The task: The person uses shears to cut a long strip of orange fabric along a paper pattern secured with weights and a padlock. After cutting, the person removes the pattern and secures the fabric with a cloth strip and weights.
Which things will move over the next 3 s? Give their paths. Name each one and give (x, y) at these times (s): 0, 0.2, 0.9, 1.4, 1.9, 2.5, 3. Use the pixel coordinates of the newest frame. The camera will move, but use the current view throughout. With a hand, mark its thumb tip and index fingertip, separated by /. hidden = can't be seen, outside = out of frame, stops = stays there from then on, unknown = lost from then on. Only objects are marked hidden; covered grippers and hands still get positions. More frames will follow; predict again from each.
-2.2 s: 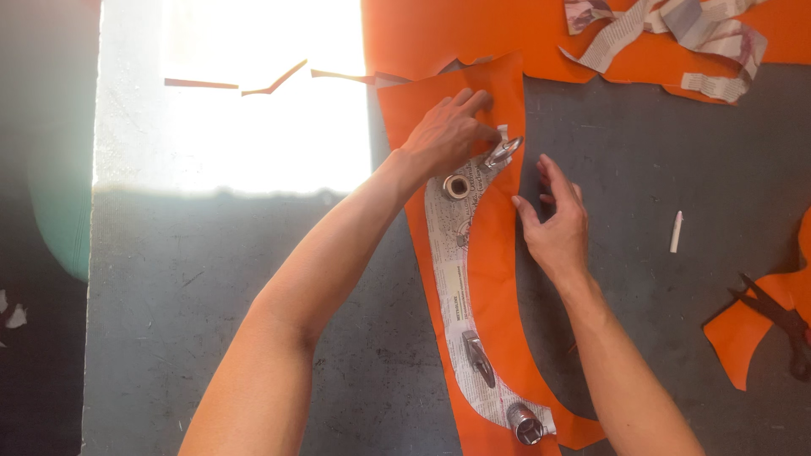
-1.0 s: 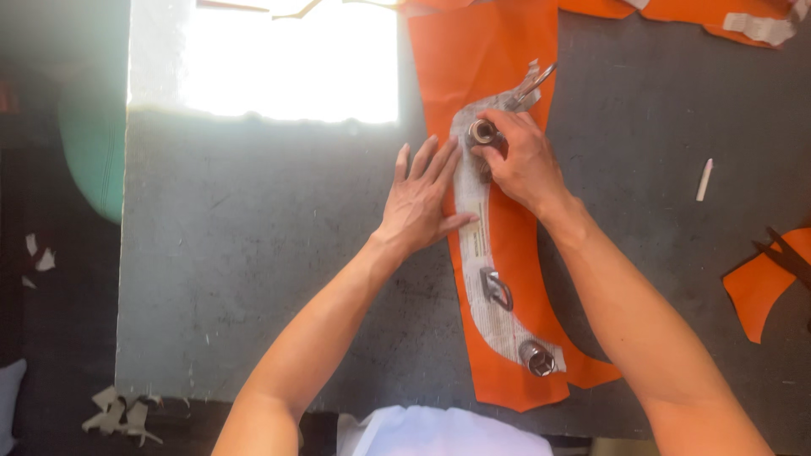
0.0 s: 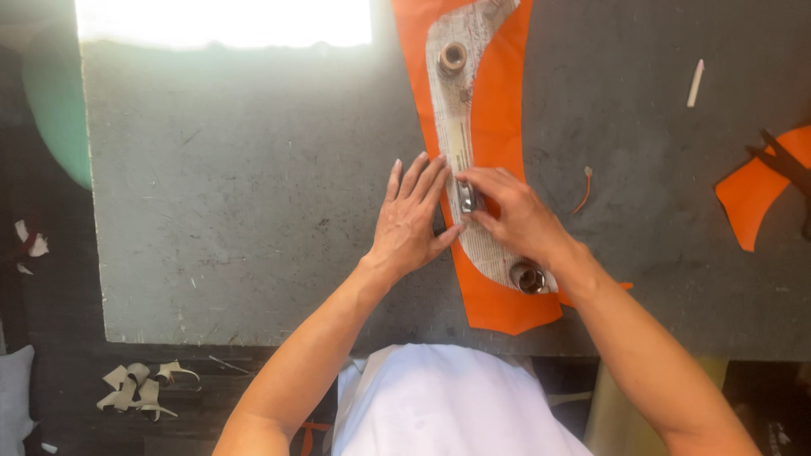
dark steel padlock: (468, 196) (459, 213) stops
left hand: (460, 227)/(445, 166) (462, 234)/(443, 181) (524, 311)/(507, 288) (525, 318)/(507, 297) (531, 316)/(503, 292) (535, 313)/(507, 292) (547, 314)/(506, 281)
right hand: (469, 218)/(459, 172) (514, 220)/(511, 183) (543, 299)/(556, 297) (544, 309)/(538, 305) (584, 315)/(575, 307) outside outside

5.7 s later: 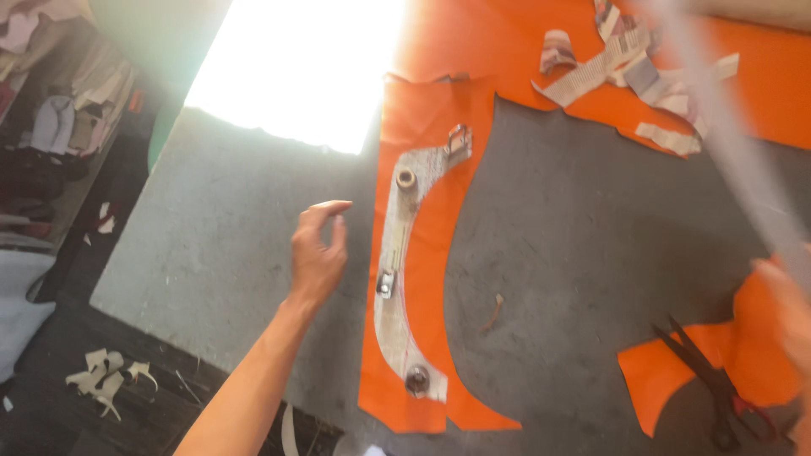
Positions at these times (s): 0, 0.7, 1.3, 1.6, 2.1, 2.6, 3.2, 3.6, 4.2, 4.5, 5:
long metal ruler: (732, 146) (418, 31) (423, 41) stops
left hand: (338, 218)/(345, 206) (442, 113)/(476, 114) (448, 115)/(480, 111) (450, 112)/(480, 108) (455, 116)/(481, 103) (440, 112)/(479, 108) (466, 138)/(482, 108) (461, 143)/(479, 113) (457, 146)/(476, 121) (456, 149)/(478, 119) (461, 153)/(478, 119)
right hand: (752, 256)/(783, 248) (537, 101)/(547, 83) (504, 95)/(504, 86) (491, 99)/(494, 92) (491, 95)/(502, 78) (490, 98)/(506, 77) (490, 103)/(488, 95) (486, 128)/(490, 98) (484, 134)/(483, 124) stops

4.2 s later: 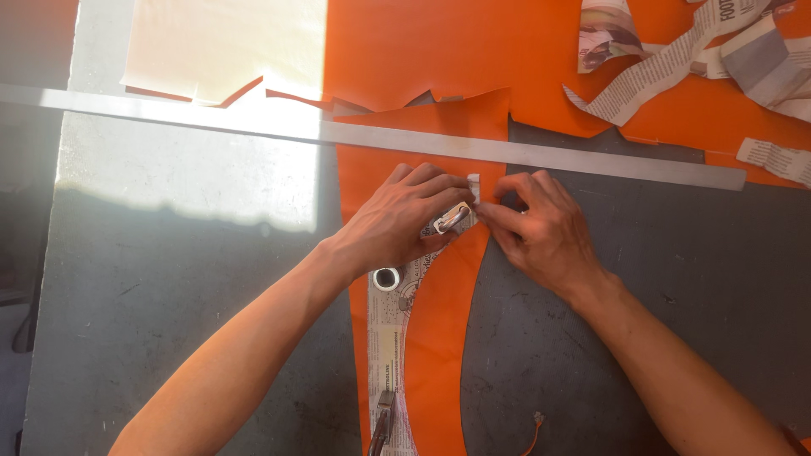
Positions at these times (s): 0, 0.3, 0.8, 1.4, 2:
right hand: (484, 220)/(481, 208) (480, 224)/(481, 213) (478, 215)/(486, 205) (482, 207)/(480, 188) (509, 190)/(511, 165)

